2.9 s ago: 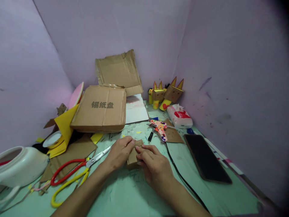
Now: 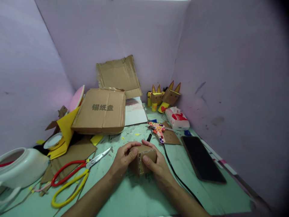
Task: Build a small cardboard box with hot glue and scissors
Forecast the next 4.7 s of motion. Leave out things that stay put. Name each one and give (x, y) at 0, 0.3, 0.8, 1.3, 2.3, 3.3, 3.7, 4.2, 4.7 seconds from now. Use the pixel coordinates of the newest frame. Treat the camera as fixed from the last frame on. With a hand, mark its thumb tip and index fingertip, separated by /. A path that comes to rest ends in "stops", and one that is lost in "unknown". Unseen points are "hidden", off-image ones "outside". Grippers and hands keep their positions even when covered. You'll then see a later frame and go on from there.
small brown cardboard box: (142, 160) (143, 160) (143, 163) (144, 163) (144, 163) (135, 147) (149, 133) (149, 134) (141, 141)
left hand: (139, 147)/(141, 145) (140, 154)/(145, 145) (142, 156)/(146, 148) (142, 158)/(145, 148) (144, 157)/(146, 148) (132, 141)/(133, 134) (149, 126)/(149, 121) (149, 126)/(152, 121) (141, 133)/(142, 129)
right hand: (144, 157)/(145, 142) (146, 157)/(145, 144) (146, 160)/(145, 147) (147, 162)/(146, 148) (147, 161)/(146, 148) (135, 142)/(135, 134) (152, 129)/(151, 120) (153, 129)/(151, 122) (144, 136)/(143, 130)

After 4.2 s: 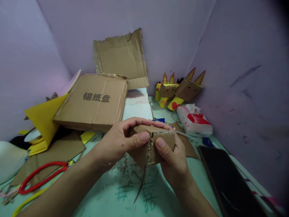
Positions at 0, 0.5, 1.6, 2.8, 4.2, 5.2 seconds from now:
small brown cardboard box: (151, 146) (138, 154) (136, 155) (135, 157) stops
left hand: (154, 134)/(159, 125) (138, 142)/(142, 134) (132, 144)/(138, 137) (136, 139)/(140, 137) (135, 150)/(137, 137) (135, 151)/(137, 138)
right hand: (159, 140)/(157, 125) (143, 146)/(144, 133) (138, 148)/(140, 138) (140, 146)/(139, 139) (141, 148)/(140, 141) (140, 148)/(141, 141)

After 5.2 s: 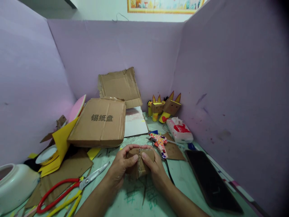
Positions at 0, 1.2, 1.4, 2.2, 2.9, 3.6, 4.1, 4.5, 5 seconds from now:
left hand: (139, 156)/(139, 147) (140, 153)/(134, 146) (142, 155)/(138, 147) (141, 156)/(141, 149) (142, 162)/(138, 144) (143, 172)/(146, 151) (134, 173)/(145, 146) (135, 175)/(141, 143) (142, 171)/(139, 143)
right hand: (143, 153)/(142, 150) (151, 151)/(146, 146) (141, 158)/(140, 151) (142, 159)/(140, 151) (143, 166)/(142, 139) (146, 176)/(139, 147) (145, 176)/(138, 151) (145, 174)/(138, 147) (141, 173)/(142, 139)

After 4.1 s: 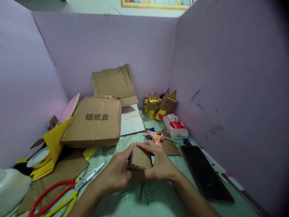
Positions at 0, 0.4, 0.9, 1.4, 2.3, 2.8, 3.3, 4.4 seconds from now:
left hand: (131, 171)/(141, 144) (131, 173)/(137, 141) (139, 168)/(135, 141) (138, 168)/(136, 144) (138, 167)/(137, 142) (137, 166)/(136, 142) (137, 165)/(137, 142) (132, 155)/(132, 142)
right hand: (141, 174)/(134, 149) (141, 172)/(134, 145) (138, 171)/(138, 137) (137, 172)/(136, 142) (138, 170)/(137, 142) (138, 169)/(137, 143) (138, 169)/(137, 143) (145, 151)/(146, 133)

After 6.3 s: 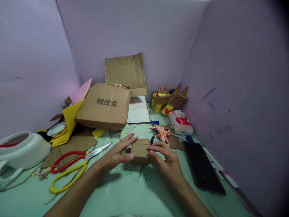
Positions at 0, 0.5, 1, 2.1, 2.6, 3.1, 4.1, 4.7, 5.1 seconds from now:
small brown cardboard box: (141, 151) (141, 151) (139, 152) (134, 149) (134, 149) (134, 150) (138, 147) (133, 147) (134, 157)
left hand: (134, 155)/(139, 139) (135, 149)/(139, 139) (116, 131)/(120, 128) (130, 157)/(132, 135) (131, 159)/(133, 138) (132, 156)/(132, 135) (139, 161)/(134, 132) (128, 157)/(131, 130) (125, 152)/(136, 137)
right hand: (151, 152)/(147, 150) (150, 153)/(146, 151) (152, 155)/(155, 142) (130, 160)/(141, 131) (127, 163)/(139, 134) (140, 160)/(141, 132) (138, 158)/(144, 133) (136, 167)/(144, 132) (132, 183)/(137, 137)

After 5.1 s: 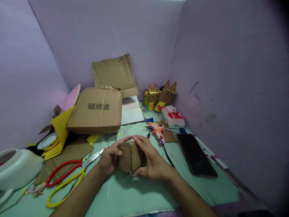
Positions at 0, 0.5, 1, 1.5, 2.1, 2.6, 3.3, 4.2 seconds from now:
small brown cardboard box: (131, 157) (131, 156) (131, 156) (127, 148) (132, 147) (130, 147) (130, 152) (133, 151)
left hand: (121, 154)/(131, 137) (131, 146)/(132, 140) (132, 148)/(132, 140) (131, 146)/(125, 134) (134, 162)/(129, 131) (131, 159)/(129, 134) (123, 169)/(125, 135) (129, 169)/(126, 135)
right hand: (131, 182)/(132, 137) (133, 172)/(132, 138) (138, 167)/(133, 141) (131, 170)/(139, 130) (132, 162)/(139, 131) (132, 161)/(137, 132) (131, 167)/(133, 137) (130, 166)/(135, 134)

